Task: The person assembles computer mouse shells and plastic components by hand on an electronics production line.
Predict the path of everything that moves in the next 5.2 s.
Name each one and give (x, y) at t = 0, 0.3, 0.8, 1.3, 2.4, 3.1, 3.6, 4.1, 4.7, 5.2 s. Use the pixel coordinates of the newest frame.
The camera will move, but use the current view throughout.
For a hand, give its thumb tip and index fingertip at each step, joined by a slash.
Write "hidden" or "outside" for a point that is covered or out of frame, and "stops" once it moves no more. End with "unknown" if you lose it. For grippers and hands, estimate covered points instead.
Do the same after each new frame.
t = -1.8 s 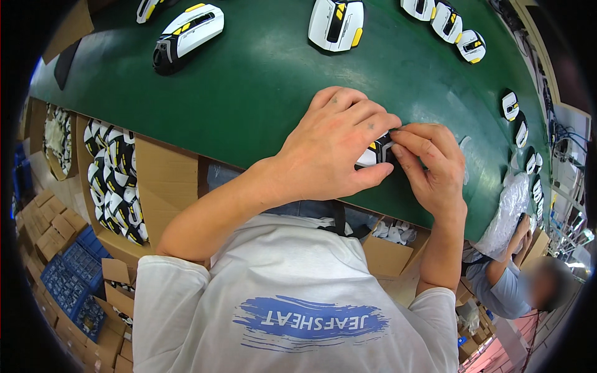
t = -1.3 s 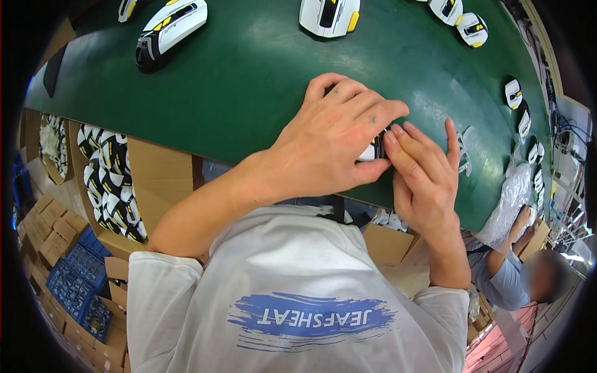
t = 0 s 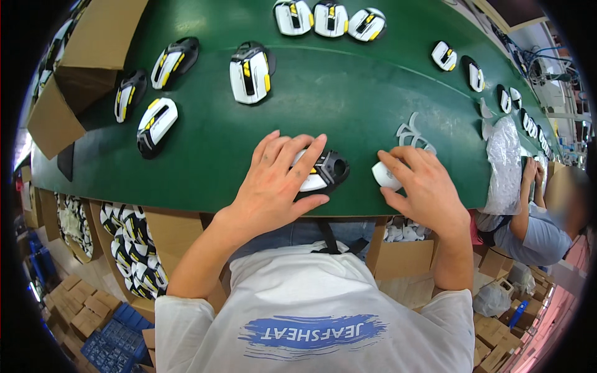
white and black mouse shell: (317, 172) (300, 176) (298, 174) (313, 176) (300, 161) (311, 166) (317, 169) (310, 163) (311, 164) (284, 224)
white mouse palm cover: (387, 174) (334, 180) (328, 180) (333, 172) hidden (333, 164) (334, 165) (335, 161) (337, 157) (306, 220)
left hand: (317, 199)/(320, 141) (296, 196)/(302, 147) (299, 193)/(304, 147) (311, 190)/(319, 143) (308, 177)/(294, 131) (313, 188)/(307, 143) (319, 185)/(309, 145) (315, 181)/(302, 140) (309, 184)/(303, 139) (304, 247)/(279, 190)
right hand: (386, 188)/(380, 155) (327, 194)/(321, 158) (321, 191)/(313, 158) (334, 188)/(328, 155) (348, 77)/(365, 39) (435, 96)/(403, 127) (354, 94)/(355, 118) (302, 105)/(298, 112) (374, 115)/(365, 116) (303, 240)/(288, 209)

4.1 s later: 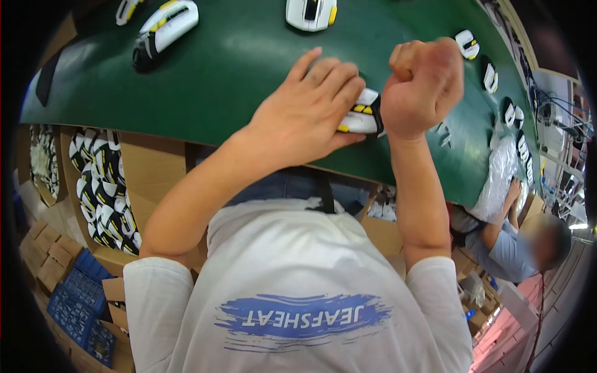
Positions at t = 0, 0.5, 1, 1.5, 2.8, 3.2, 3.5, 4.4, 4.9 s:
white and black mouse shell: (360, 113) (364, 113) (332, 171) hidden hidden hidden hidden hidden hidden
white mouse palm cover: (395, 120) (396, 116) (372, 169) hidden hidden hidden hidden hidden hidden
left hand: (356, 134)/(362, 85) (349, 135)/(369, 83) (338, 204)/(333, 129) (84, 187)/(81, 188) (303, 120)/(329, 82) (320, 123)/(343, 87) (328, 129)/(350, 94) outside outside
right hand: (414, 47)/(392, 52) (470, 92)/(452, 89) (359, 196)/(349, 154) (437, 106)/(428, 125) (502, 218)/(519, 213) (509, 217)/(523, 210) (518, 194)/(517, 200) (474, 172)/(475, 165) (446, 182)/(454, 174)

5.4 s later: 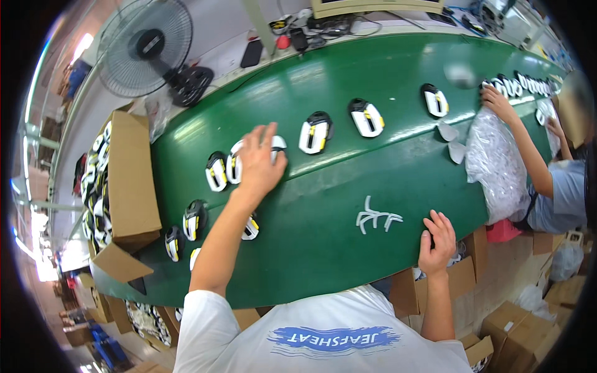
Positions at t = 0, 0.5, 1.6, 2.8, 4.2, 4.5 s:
white and black mouse shell with cover: (266, 152) (262, 162) (161, 328) hidden hidden hidden
white and black mouse shell: (216, 172) (216, 172) (216, 172) (216, 172) (215, 184) (225, 197)
left hand: (281, 156)/(273, 128) (264, 177)/(254, 152) (163, 330)/(153, 321) (241, 339)/(226, 338) (217, 194)/(202, 173) (223, 223)/(206, 182)
right hand: (427, 234)/(427, 221) (414, 234)/(417, 224) (326, 259)/(318, 258) (302, 252)/(295, 251) (310, 260)/(303, 254) (366, 242)/(370, 227)

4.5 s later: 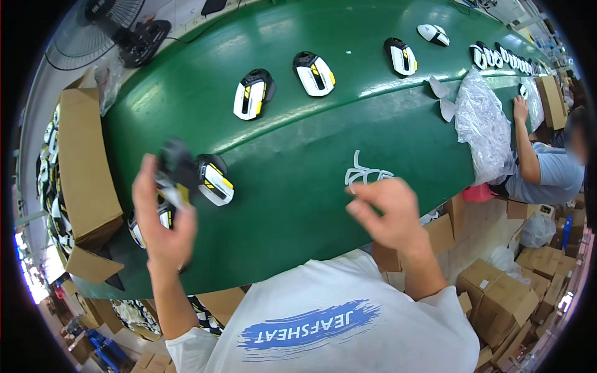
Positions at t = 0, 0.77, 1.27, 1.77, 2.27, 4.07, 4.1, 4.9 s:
white and black mouse shell: (175, 174) (309, 202) (307, 207) (305, 207) (309, 205) (311, 203) (311, 203) (295, 201)
white mouse palm cover: (448, 110) (448, 110) (448, 110) (448, 110) (448, 110) (349, 215) (350, 215) (317, 206)
left hand: (180, 205)/(153, 157) (304, 220)/(307, 178) (305, 221)/(311, 179) (299, 223)/(303, 181) (304, 218)/(306, 177) (344, 236)/(348, 232) (344, 235)/(349, 230) (301, 205)/(301, 175)
right hand: (350, 211)/(354, 193) (363, 207)/(363, 181) (329, 214)/(321, 203) (324, 223)/(312, 209) (348, 216)/(318, 206) (350, 237)/(338, 189) (352, 236)/(341, 187) (310, 215)/(306, 186)

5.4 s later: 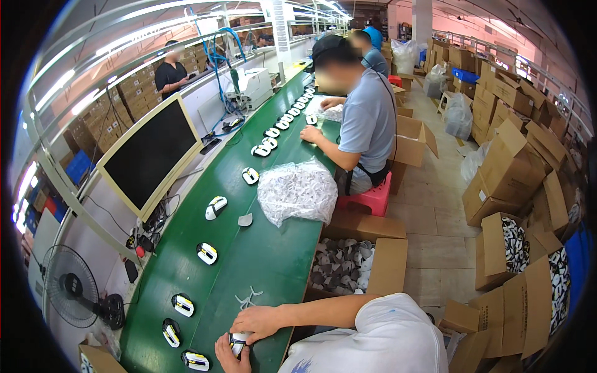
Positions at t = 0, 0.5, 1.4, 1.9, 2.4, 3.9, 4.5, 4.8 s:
white and black mouse shell: (237, 347) (242, 338) (239, 341) (237, 340) (238, 340) outside hidden hidden
white mouse palm cover: (242, 337) (241, 328) (258, 326) (249, 325) (250, 323) hidden hidden hidden
white and black mouse shell: (172, 332) (172, 332) (172, 332) (172, 332) (172, 332) (172, 332) (172, 332) (155, 341)
left hand: (245, 344)/(227, 333) (256, 347)/(234, 331) (257, 345)/(232, 328) (254, 341)/(224, 329) (254, 341)/(225, 330) outside (174, 358)/(152, 350) (164, 352)/(145, 343)
right hand: (251, 343)/(234, 331) (254, 338)/(236, 325) (262, 335)/(241, 329) (229, 319)/(209, 310) (184, 306)/(171, 286) (256, 364)/(250, 366) (261, 295)/(253, 283) (274, 290)/(267, 281)

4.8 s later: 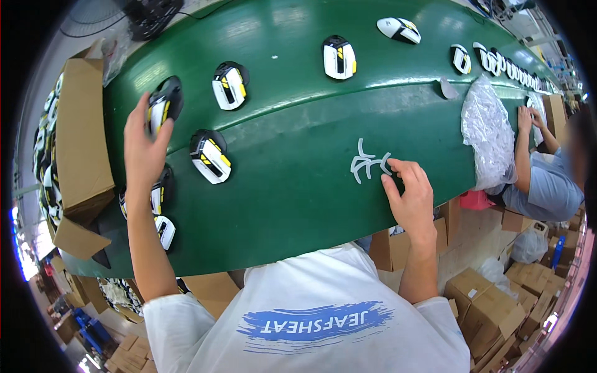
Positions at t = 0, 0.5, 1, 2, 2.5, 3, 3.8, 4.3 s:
white and black mouse shell: (163, 107) (305, 215) (305, 207) (311, 206) (302, 202) (298, 203) (306, 208) (308, 202)
translucent V-shaped strip: (385, 164) (331, 200) (315, 207) hidden hidden hidden hidden hidden
white mouse palm cover: (449, 90) (449, 90) (449, 90) (449, 90) (449, 90) (397, 119) (326, 202) (320, 199)
left hand: (164, 122)/(147, 94) (290, 230)/(303, 187) (324, 230)/(310, 178) (322, 218)/(313, 184) (313, 214)/(302, 180) (320, 223)/(299, 182) (313, 223)/(305, 187) (305, 214)/(305, 170)
right hand: (384, 178)/(390, 163) (339, 207)/(338, 200) (326, 204)/(317, 200) (345, 222)/(318, 205) (365, 171)/(347, 147) (406, 120)/(404, 91) (331, 214)/(319, 183) (329, 207)/(313, 181)

